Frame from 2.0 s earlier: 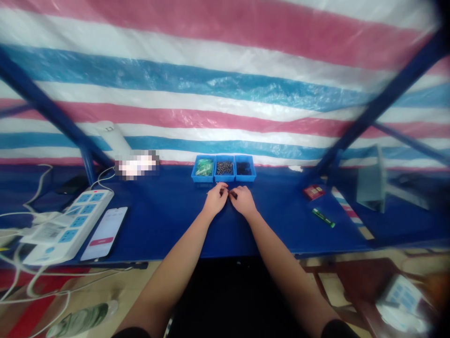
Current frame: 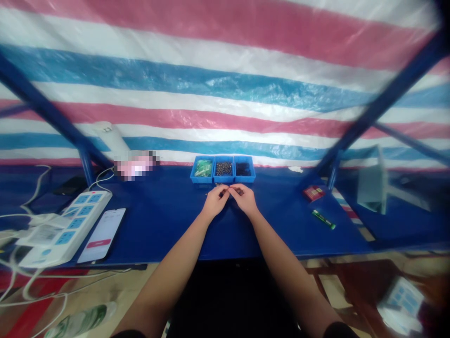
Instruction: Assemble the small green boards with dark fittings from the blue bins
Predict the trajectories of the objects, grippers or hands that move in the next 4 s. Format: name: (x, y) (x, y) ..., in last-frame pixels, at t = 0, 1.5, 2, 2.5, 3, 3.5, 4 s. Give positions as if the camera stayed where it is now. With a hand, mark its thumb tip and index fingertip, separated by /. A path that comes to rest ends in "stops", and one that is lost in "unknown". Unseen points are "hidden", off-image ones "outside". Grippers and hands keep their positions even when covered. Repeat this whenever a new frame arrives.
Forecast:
left hand: (229, 192)/(231, 191) (228, 190)/(229, 192) (227, 189)/(227, 195) (227, 189)/(228, 193) (226, 189)/(225, 198) stops

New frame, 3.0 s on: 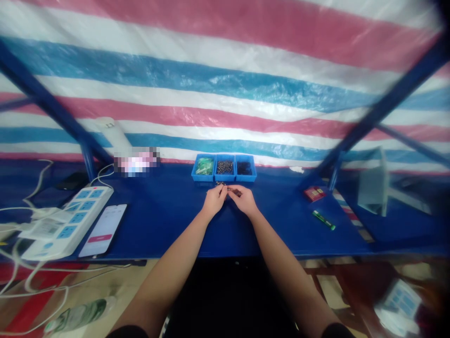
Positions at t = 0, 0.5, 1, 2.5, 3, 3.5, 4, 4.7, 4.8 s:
right hand: (230, 192)/(227, 188) (230, 192)/(228, 188) (231, 190)/(228, 188) (231, 190)/(230, 187) (233, 189)/(232, 186) (237, 184)/(240, 172) (238, 192)/(235, 192) (233, 189)/(230, 187) (233, 189)/(230, 186)

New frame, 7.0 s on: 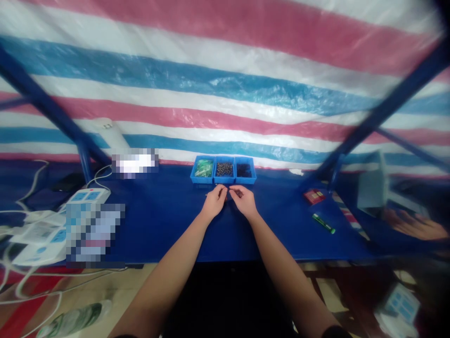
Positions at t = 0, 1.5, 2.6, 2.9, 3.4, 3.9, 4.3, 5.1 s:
small green circuit board: (228, 189) (228, 188) (230, 188) (231, 187) (231, 188) (229, 187) (228, 187) (219, 185)
left hand: (227, 189)/(227, 194) (227, 189)/(228, 192) (228, 191)/(229, 190) (229, 192)/(231, 187) (228, 191)/(230, 188) (227, 190)/(229, 189) (227, 190)/(228, 189) (217, 185)/(220, 186)
right hand: (232, 191)/(230, 188) (232, 191)/(230, 188) (233, 190)/(231, 188) (233, 190)/(230, 189) (234, 187)/(233, 189) (240, 184)/(240, 185) (242, 183)/(240, 181) (219, 204)/(221, 205)

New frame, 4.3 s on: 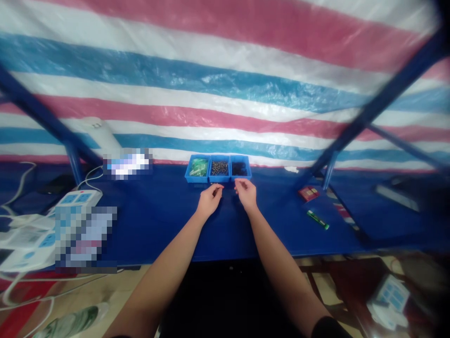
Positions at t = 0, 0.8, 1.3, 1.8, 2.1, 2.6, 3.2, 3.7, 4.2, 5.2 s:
small green circuit board: (223, 187) (214, 185) (223, 187) stops
left hand: (222, 189)/(224, 189) (212, 185)/(215, 185) (222, 190)/(223, 188) stops
right hand: (237, 182)/(235, 181) (214, 204)/(216, 204) (228, 190)/(225, 189) stops

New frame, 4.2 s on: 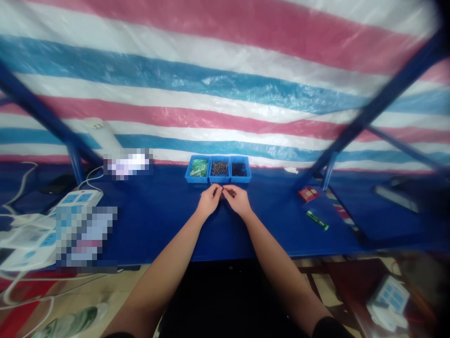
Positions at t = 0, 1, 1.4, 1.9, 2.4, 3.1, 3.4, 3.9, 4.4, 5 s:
right hand: (225, 191)/(223, 187) (226, 190)/(224, 187) (226, 190)/(224, 187) (226, 191)/(224, 187) (225, 191)/(223, 187) (225, 191)/(223, 187) (225, 191)/(223, 187) (226, 190)/(224, 187) (224, 188)/(224, 186) (215, 206)/(215, 202)

